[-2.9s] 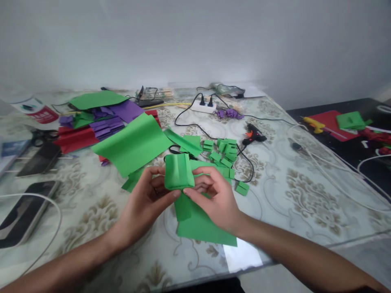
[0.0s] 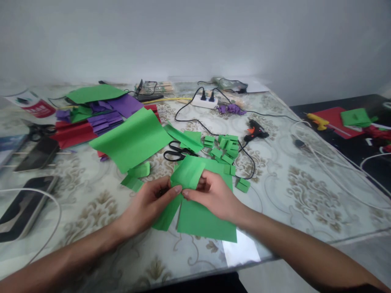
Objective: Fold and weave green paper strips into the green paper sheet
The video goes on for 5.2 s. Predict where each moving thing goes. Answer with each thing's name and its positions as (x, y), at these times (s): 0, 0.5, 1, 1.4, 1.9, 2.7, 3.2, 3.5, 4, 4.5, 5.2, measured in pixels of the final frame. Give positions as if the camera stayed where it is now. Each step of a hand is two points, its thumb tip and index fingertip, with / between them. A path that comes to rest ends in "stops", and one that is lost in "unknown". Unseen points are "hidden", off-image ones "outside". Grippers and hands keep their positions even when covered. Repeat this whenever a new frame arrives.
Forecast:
right hand: (180, 193)/(183, 182) (180, 192)/(188, 185) (179, 191)/(188, 187) (178, 191)/(186, 188) (180, 188)/(187, 186) (190, 173)/(196, 165) (177, 190)/(191, 193) (178, 188)/(191, 191) (177, 191)/(189, 193) (177, 189)/(188, 193) (176, 192)/(183, 193)

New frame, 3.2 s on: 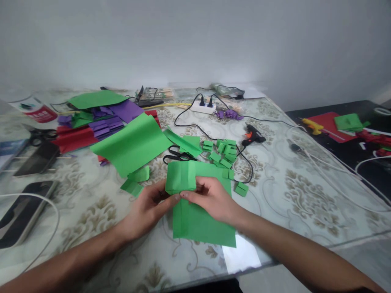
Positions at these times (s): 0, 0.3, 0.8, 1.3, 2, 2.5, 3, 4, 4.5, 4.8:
left hand: (183, 195)/(185, 193) (181, 190)/(176, 197) (180, 191)/(179, 199) (178, 189)/(173, 203) (181, 194)/(183, 194) (182, 192)/(182, 195) (181, 192)/(176, 200) stops
right hand: (176, 194)/(190, 197) (177, 192)/(190, 196) (176, 195)/(188, 198) (177, 194)/(187, 197) (175, 196)/(183, 197) (176, 195)/(185, 199) (176, 195)/(184, 198) (176, 196)/(180, 198) stops

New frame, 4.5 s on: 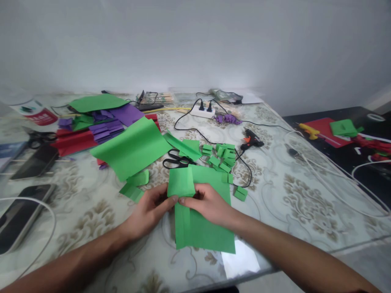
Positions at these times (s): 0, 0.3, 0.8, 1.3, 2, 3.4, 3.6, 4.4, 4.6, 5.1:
folded green paper strip: (181, 195) (182, 195) (182, 197) (182, 197) (182, 197) (182, 200) stops
left hand: (182, 197)/(177, 203) (182, 197)/(178, 202) (181, 198)/(180, 202) (181, 198)/(180, 201) (183, 199)/(180, 202) (178, 191)/(177, 197) (175, 187)/(173, 195) (163, 174)/(166, 184) (167, 181)/(170, 189) (167, 180)/(165, 191)
right hand: (175, 200)/(179, 202) (175, 201)/(179, 202) (179, 204)/(182, 206) (179, 204)/(182, 206) (179, 204)/(182, 207) (175, 205)/(175, 205) (175, 207)/(179, 208) (177, 211)/(182, 210) (177, 208)/(183, 209) (177, 208)/(184, 209)

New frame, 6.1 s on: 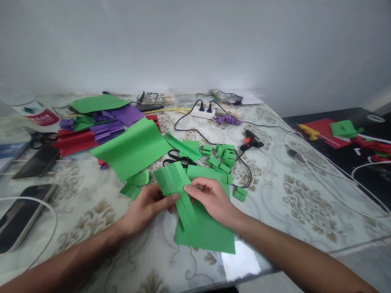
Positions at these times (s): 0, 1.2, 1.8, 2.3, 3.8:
left hand: (182, 196)/(175, 207) (179, 191)/(176, 198) (180, 193)/(178, 198) (183, 199)/(186, 198) (178, 196)/(177, 190)

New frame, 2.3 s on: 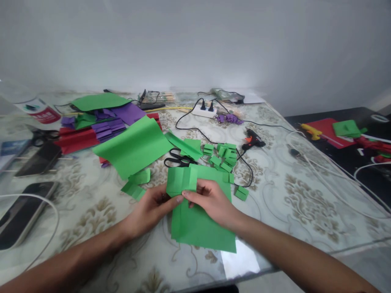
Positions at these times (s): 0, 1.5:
left hand: (184, 198)/(188, 196) (179, 194)/(178, 189)

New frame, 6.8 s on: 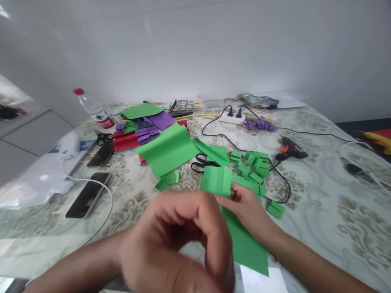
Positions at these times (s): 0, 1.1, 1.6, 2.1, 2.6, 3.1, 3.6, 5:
folded green paper strip: (216, 184) (211, 198) (207, 198) (201, 199) (209, 189) (211, 203) (209, 206) (209, 206)
right hand: (211, 195)/(215, 194) (206, 201)/(208, 199) (207, 200)/(210, 196) (213, 203)/(218, 178) (212, 192)/(214, 193) (206, 203)/(215, 200) (212, 206)/(206, 194) (210, 200)/(213, 198)

